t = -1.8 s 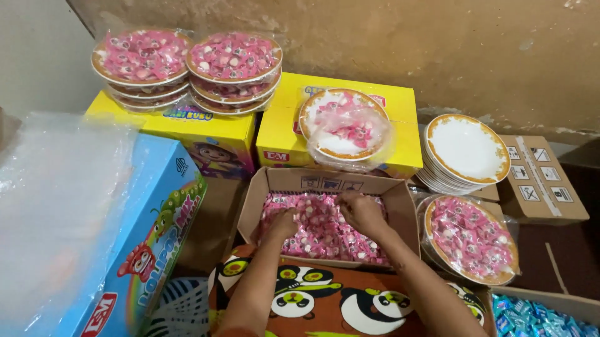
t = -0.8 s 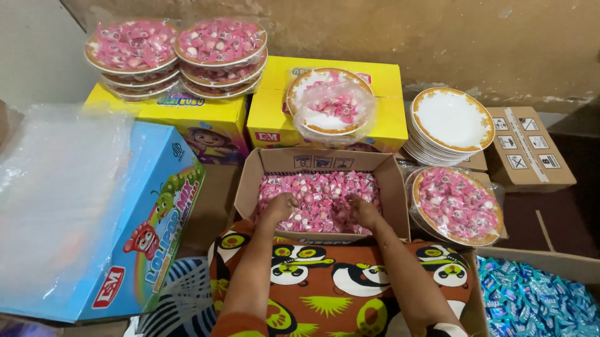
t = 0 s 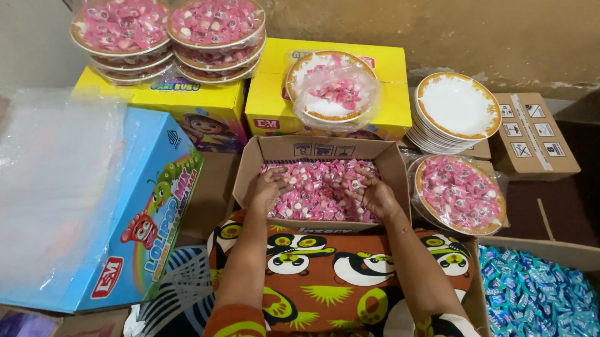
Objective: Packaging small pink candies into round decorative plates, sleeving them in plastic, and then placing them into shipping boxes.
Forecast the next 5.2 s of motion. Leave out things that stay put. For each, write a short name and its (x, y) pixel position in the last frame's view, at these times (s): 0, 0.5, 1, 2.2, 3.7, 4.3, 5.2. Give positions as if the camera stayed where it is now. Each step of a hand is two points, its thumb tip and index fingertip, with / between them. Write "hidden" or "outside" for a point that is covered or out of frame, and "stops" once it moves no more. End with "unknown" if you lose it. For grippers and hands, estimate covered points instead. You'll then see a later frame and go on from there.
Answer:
handful of pink candies: (284, 180) (289, 185) (314, 105) hidden hidden hidden hidden
handful of pink candies: (355, 185) (352, 188) (361, 100) hidden hidden hidden hidden
left hand: (288, 179)/(284, 168) (289, 186)/(294, 176) (312, 114)/(315, 100) (294, 215)/(303, 211) (297, 206)/(306, 203) (302, 219)/(306, 221) (306, 165)/(312, 140)
right hand: (363, 183)/(354, 167) (356, 184)/(353, 177) (365, 96)/(367, 81) (342, 215)/(336, 216) (344, 207)/(335, 203) (341, 217)/(339, 215) (353, 161)/(351, 143)

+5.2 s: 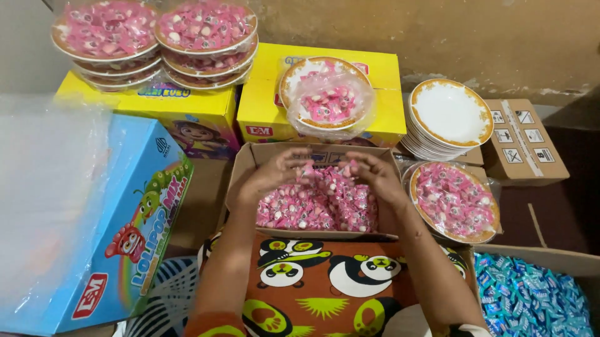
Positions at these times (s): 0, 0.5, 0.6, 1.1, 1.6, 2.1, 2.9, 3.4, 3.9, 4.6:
handful of pink candies: hidden hidden hidden hidden (344, 213) (344, 199) (322, 114) hidden hidden hidden
left hand: (302, 174)/(308, 148) (302, 160)/(309, 152) (299, 196)/(307, 188) (295, 230)/(297, 231) (300, 231)/(296, 227) (282, 163)/(299, 168) (302, 141)/(310, 127) (294, 190)/(299, 181) (289, 226)/(290, 221) (294, 201)/(300, 190)
right hand: (351, 169)/(348, 151) (346, 165)/(345, 163) (342, 205)/(336, 200) (334, 234)/(334, 234) (339, 216)/(337, 210) (365, 170)/(341, 173) (327, 124)/(320, 114) (335, 111)/(329, 110) (338, 229)/(337, 229) (342, 193)/(338, 194)

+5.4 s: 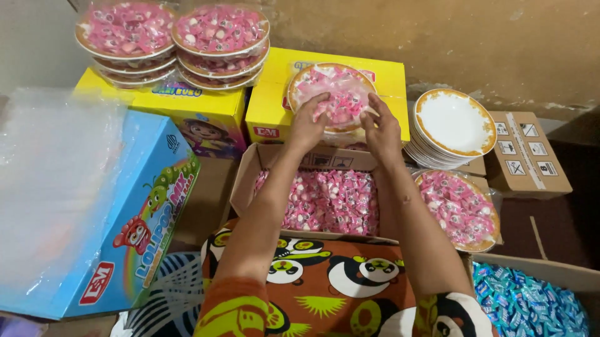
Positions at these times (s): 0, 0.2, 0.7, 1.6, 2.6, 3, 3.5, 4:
left hand: (328, 118)/(330, 96) (320, 155)/(323, 146) (296, 228)/(295, 225) (307, 183)/(312, 165) (299, 236)/(297, 230) (299, 229)/(302, 224) (304, 188)/(308, 170) (314, 142)/(315, 134)
right hand: (362, 114)/(370, 92) (354, 159)/(348, 159) (334, 237)/(332, 236) (353, 182)/(349, 181) (334, 240)/(332, 238) (332, 236)/(333, 235) (343, 215)/(336, 219) (353, 155)/(351, 153)

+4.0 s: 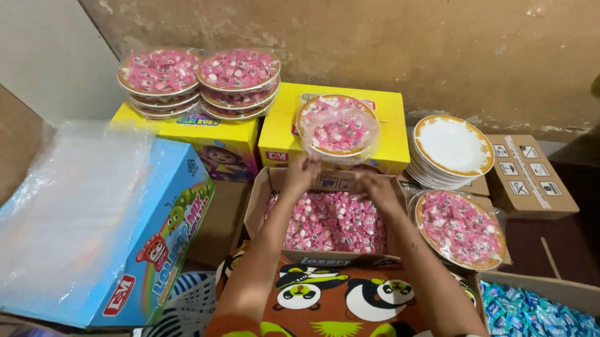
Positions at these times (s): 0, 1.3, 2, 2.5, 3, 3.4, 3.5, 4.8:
handful of pink candies: hidden hidden hidden hidden (307, 213) (332, 140) (332, 136) hidden
handful of pink candies: hidden hidden hidden hidden (348, 215) (364, 150) (362, 140) hidden
left hand: (320, 167)/(321, 160) (303, 231)/(313, 228) (320, 205)/(325, 199) (311, 256)/(309, 249) (303, 218)/(312, 211) (331, 152)/(330, 136) (330, 146)/(333, 125) (311, 213)/(315, 208)
right hand: (357, 179)/(355, 176) (336, 234)/(328, 230) (351, 207)/(346, 204) (340, 257)/(341, 251) (355, 204)/(345, 205) (366, 159)/(365, 144) (364, 149)/(360, 130) (326, 141)/(329, 133)

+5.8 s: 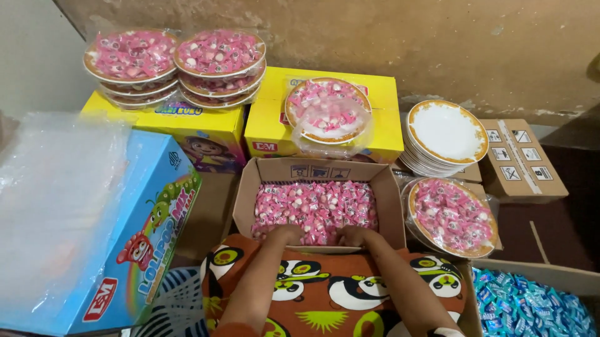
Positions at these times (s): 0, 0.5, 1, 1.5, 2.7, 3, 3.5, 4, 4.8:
handful of pink candies: hidden (293, 206) (320, 170) hidden hidden hidden hidden hidden hidden
handful of pink candies: hidden (346, 213) (353, 169) hidden hidden hidden hidden hidden hidden
handful of pink candies: hidden hidden hidden hidden (299, 211) (297, 208) (319, 144) hidden hidden
handful of pink candies: hidden hidden hidden hidden (343, 205) (343, 205) (349, 143) hidden hidden
left hand: (298, 245)/(298, 241) (289, 189)/(299, 197) (317, 177)/(323, 157) (306, 202)/(312, 197) (301, 204)/(300, 200) (297, 209)/(297, 192) (317, 142)/(312, 125) (296, 237)/(304, 232) (298, 235)/(299, 237)
right hand: (340, 248)/(334, 245) (343, 206)/(341, 200) (359, 165)/(352, 157) (340, 201)/(336, 201) (353, 194)/(343, 192) (353, 196)/(342, 190) (356, 142)/(358, 133) (343, 234)/(334, 228) (343, 253)/(346, 247)

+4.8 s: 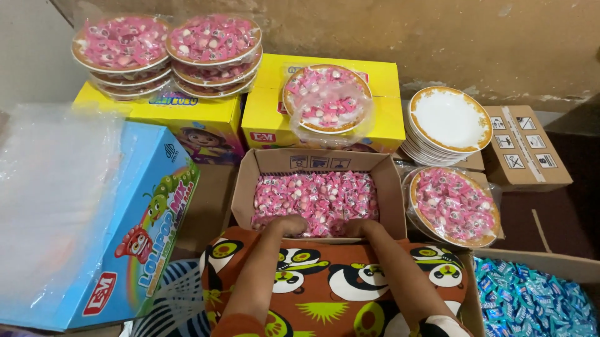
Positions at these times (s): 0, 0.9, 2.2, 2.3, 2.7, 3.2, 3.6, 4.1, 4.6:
handful of pink candies: hidden hidden hidden (306, 204) (306, 194) (322, 116) hidden hidden hidden
handful of pink candies: hidden hidden hidden (343, 208) (342, 196) (356, 119) hidden hidden hidden
left hand: (299, 228)/(300, 229) (319, 163)/(321, 154) (310, 218)/(311, 222) (309, 195)/(311, 194) (303, 196)/(308, 183) (319, 126)/(322, 107) (299, 232)/(300, 228) (303, 231)/(302, 230) (294, 182)/(305, 175)
right hand: (345, 244)/(348, 238) (354, 159)/(344, 142) (342, 222)/(340, 219) (344, 203)/(338, 202) (353, 192)/(348, 188) (355, 123)/(358, 110) (337, 238)/(335, 235) (347, 237)/(343, 239) (357, 181)/(345, 183)

